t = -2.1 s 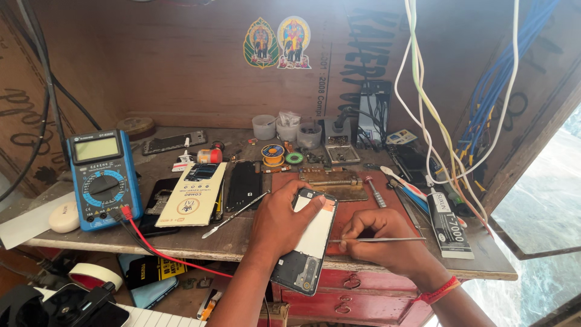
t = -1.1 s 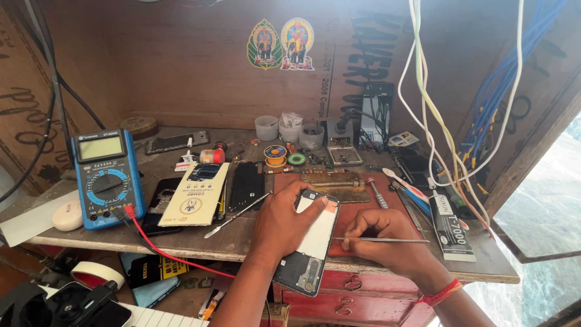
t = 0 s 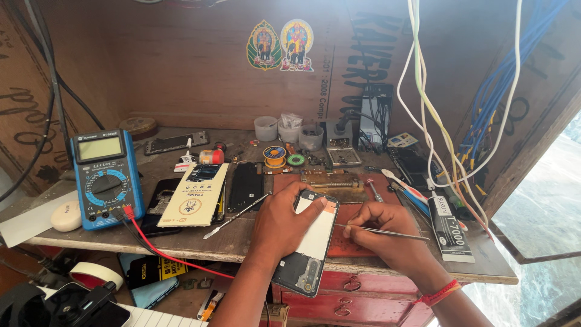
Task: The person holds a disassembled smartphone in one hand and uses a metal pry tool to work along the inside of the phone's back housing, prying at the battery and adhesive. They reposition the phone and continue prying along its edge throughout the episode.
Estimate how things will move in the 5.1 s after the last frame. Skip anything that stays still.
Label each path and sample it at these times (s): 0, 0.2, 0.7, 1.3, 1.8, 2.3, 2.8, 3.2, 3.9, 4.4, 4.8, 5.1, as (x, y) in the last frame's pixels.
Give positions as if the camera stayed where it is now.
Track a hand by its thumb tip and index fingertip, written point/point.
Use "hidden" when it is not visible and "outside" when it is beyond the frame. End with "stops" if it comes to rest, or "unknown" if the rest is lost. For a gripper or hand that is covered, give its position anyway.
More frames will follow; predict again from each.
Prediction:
right hand: (352, 231)/(356, 232) (352, 232)/(355, 233) (351, 235)/(355, 234) (349, 237)/(352, 234) (349, 237)/(353, 234) (351, 235)/(355, 233) (348, 238)/(351, 237) (345, 239)/(350, 238) (346, 243)/(352, 241) (349, 238)/(353, 236) (349, 238)/(353, 236) (355, 224)/(356, 225)

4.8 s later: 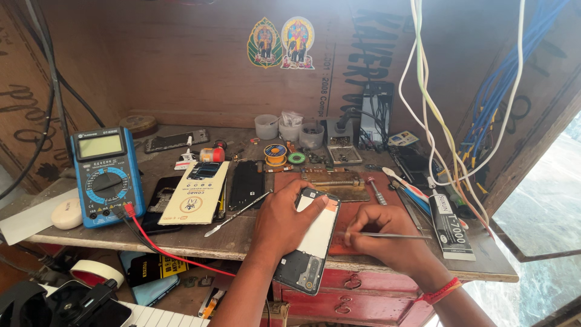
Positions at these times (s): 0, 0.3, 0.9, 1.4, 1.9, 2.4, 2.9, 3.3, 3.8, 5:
disassembled smartphone frame: (307, 240) (302, 240) (281, 223) (271, 185) (266, 182) (302, 173) (326, 178) (337, 176) (331, 189) (345, 187)
thin metal pry tool: (383, 235) (389, 225) (367, 220) (337, 209) (336, 206) (385, 199) (398, 200) (403, 199) (389, 198) (459, 164)
left hand: (326, 199)/(311, 191) (320, 199)/(307, 192) (270, 179)/(274, 172) (237, 162)/(243, 149) (238, 174)/(234, 147) (272, 188)/(257, 147) (301, 206)/(278, 154) (311, 208)/(289, 154) (316, 209)/(315, 174) (351, 184)/(329, 143)
right hand: (353, 235)/(357, 233) (359, 221)/(360, 222) (335, 206)/(327, 207) (296, 248)/(308, 173) (302, 223)/(303, 170) (354, 208)/(348, 144) (372, 212)/(374, 148) (383, 207)/(387, 147) (370, 195)/(375, 146) (430, 158)/(399, 171)

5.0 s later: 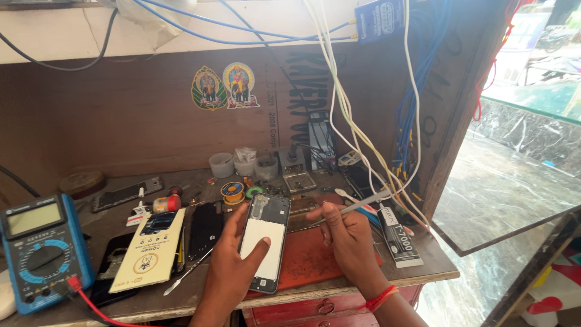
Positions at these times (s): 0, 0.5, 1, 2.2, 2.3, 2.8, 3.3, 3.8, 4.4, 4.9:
disassembled smartphone frame: (264, 243) (274, 244) (294, 246) (255, 250) stops
thin metal pry tool: (352, 207) (337, 235) (357, 247) (315, 257) (317, 255) (315, 255) (309, 259) (312, 265) stops
left hand: (267, 240)/(247, 204) (278, 242)/(281, 231) (301, 248)/(301, 235) (266, 256)/(266, 239) stops
right hand: (329, 206)/(310, 218) (314, 242)/(312, 240) (336, 244)/(331, 236) (294, 267)/(293, 263) (294, 264)/(294, 262) (294, 262)/(294, 260) (288, 265)/(286, 263) (291, 273)/(285, 271) (294, 270)/(290, 268) (291, 275)/(286, 272)

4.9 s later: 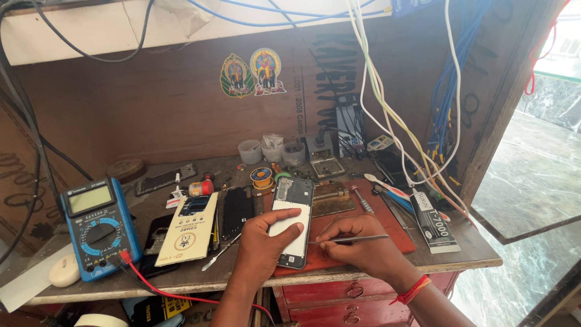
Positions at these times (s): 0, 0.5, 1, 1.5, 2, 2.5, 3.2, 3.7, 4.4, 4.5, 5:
disassembled smartphone frame: (291, 222) (291, 221) (289, 223) (289, 223) (291, 223) (290, 223) (284, 224) (278, 225) (270, 227) stops
thin metal pry tool: (350, 239) (350, 238) (347, 239) (346, 239) (348, 240) (346, 240) (342, 244) (335, 243) (329, 245) stops
left hand: (301, 227)/(301, 212) (302, 226)/(302, 212) (299, 228)/(300, 213) (299, 227)/(299, 214) (301, 228)/(300, 213) (299, 228)/(300, 213) (294, 230)/(294, 215) (287, 231)/(288, 216) (279, 233)/(280, 218) stops
right hand: (327, 247)/(321, 244) (327, 245)/(322, 243) (324, 246)/(319, 244) (325, 245)/(320, 242) (325, 247)/(318, 245) (325, 247)/(319, 243) (319, 251)/(312, 247) (314, 251)/(307, 247) (306, 252)/(301, 249) stops

